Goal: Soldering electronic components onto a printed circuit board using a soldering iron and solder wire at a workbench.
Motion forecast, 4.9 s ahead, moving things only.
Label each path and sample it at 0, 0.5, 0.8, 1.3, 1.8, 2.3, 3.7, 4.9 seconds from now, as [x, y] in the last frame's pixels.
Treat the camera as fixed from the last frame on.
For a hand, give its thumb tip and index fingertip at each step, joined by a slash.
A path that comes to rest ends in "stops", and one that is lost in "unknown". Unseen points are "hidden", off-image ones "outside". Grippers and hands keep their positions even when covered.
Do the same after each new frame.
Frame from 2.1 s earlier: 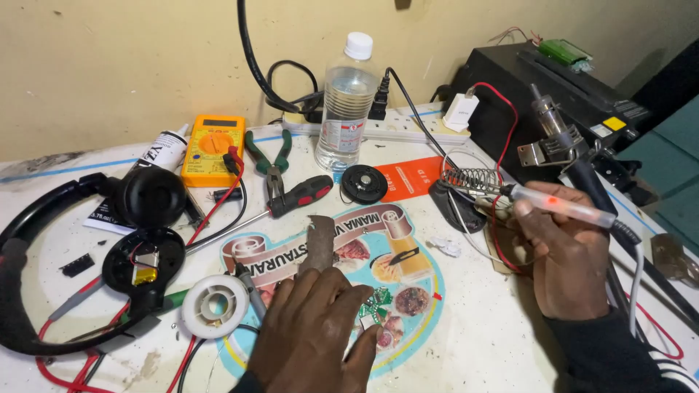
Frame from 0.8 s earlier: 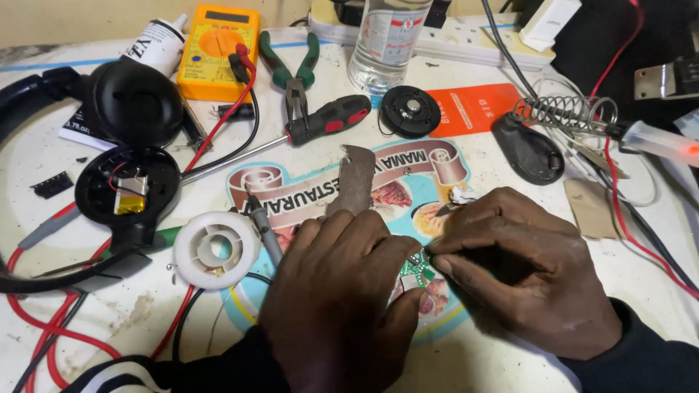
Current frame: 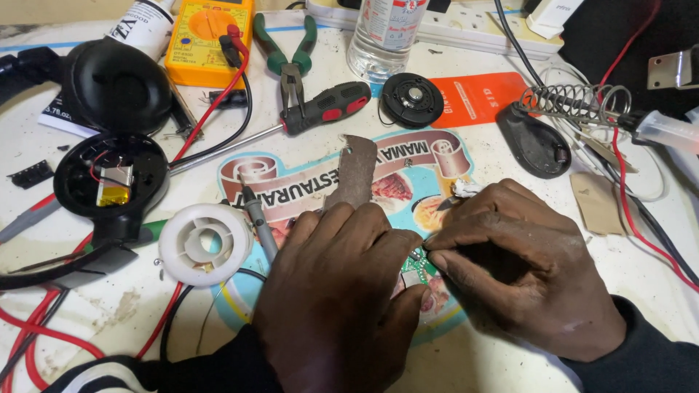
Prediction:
small green circuit board: [415, 267] [417, 268] [418, 268] [418, 268] [419, 264] [422, 251] [412, 249] [411, 250]
left hand: [427, 297]/[399, 268] [429, 298]/[399, 270] [428, 300]/[398, 269] [427, 301]/[400, 270] [423, 298]/[408, 259] [425, 253]/[429, 238] [403, 272]/[414, 237] [404, 276]/[401, 233]
right hand: [434, 253]/[433, 246] [433, 257]/[431, 247] [435, 257]/[435, 246] [435, 255]/[437, 247] [440, 251]/[438, 238] [443, 250]/[444, 230] [428, 244]/[426, 233] [431, 245]/[417, 237]

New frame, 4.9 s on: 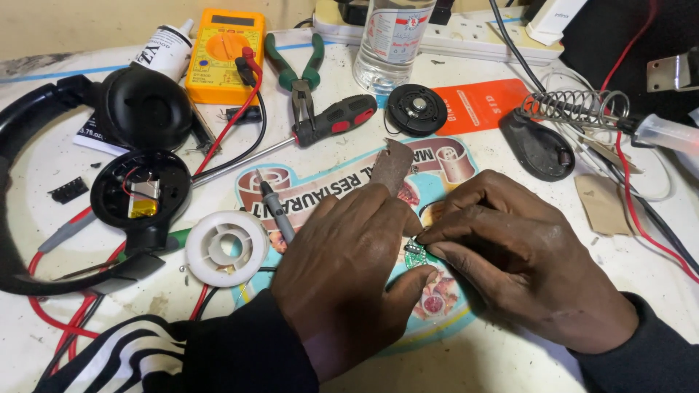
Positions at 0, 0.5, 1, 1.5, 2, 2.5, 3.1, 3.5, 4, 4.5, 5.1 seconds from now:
left hand: [412, 279]/[408, 239] [419, 281]/[411, 238] [424, 280]/[409, 240] [422, 278]/[411, 239] [421, 273]/[410, 242] [423, 275]/[410, 241] [426, 282]/[409, 236] [429, 279]/[406, 242] [430, 280]/[404, 242] [430, 280]/[407, 240] [424, 284]/[408, 240]
right hand: [437, 249]/[424, 242] [437, 249]/[430, 242] [441, 248]/[422, 245] [442, 247]/[424, 246] [446, 239]/[432, 227] [440, 243]/[427, 231] [438, 241]/[426, 236] [439, 244]/[422, 235] [442, 241]/[423, 239] stops

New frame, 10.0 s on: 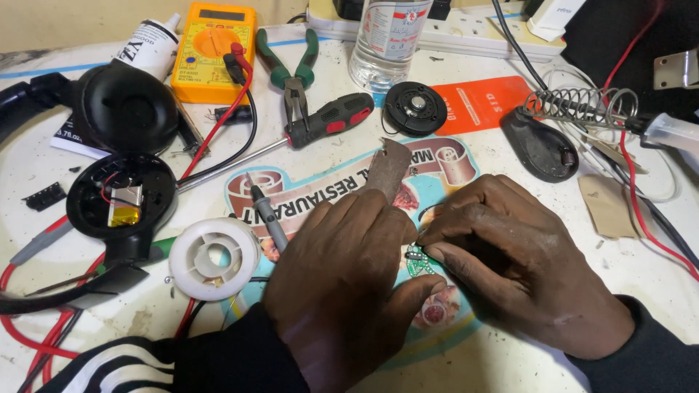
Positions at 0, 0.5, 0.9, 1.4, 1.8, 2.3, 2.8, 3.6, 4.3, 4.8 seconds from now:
small green circuit board: [418, 261] [418, 261] [420, 259] [420, 249] [423, 248] [430, 255] [436, 253] [421, 257] [408, 261] [413, 248]
gray multimeter probe with black lead: [268, 216] [268, 216] [268, 216] [268, 216] [268, 216] [268, 216] [268, 216] [276, 247] [592, 139] [514, 179]
left hand: [428, 291]/[403, 249] [424, 293]/[404, 242] [427, 289]/[409, 245] [417, 280]/[412, 242] [423, 262]/[416, 235] [402, 256]/[423, 239] [417, 271]/[427, 253] [423, 305]/[406, 303] [419, 322]/[412, 269] [410, 323]/[406, 273]
right hand: [435, 251]/[427, 244] [438, 249]/[427, 247] [441, 247]/[428, 244] [455, 240]/[434, 231] [447, 240]/[442, 237] [460, 228]/[449, 225] [440, 213]/[431, 216] [344, 213]/[223, 221] [530, 176]/[530, 156] [456, 218]/[455, 218]

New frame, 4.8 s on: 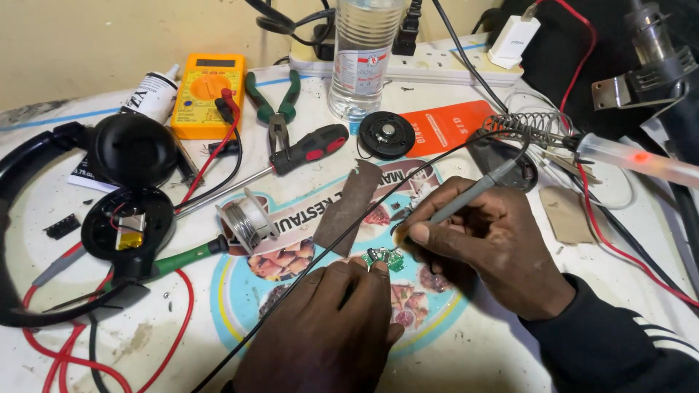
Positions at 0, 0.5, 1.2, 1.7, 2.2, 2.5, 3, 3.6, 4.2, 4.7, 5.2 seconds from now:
gray multimeter probe with black lead: [470, 194] [459, 198] stops
left hand: [385, 328]/[376, 281] [396, 312]/[381, 274] [397, 306]/[386, 268] [394, 298]/[386, 263] [391, 298]/[381, 279] [387, 300]/[383, 269] [387, 298]/[376, 294] [390, 290]/[375, 284] [390, 293]/[376, 284] [391, 294]/[377, 272] [392, 300]/[383, 265]

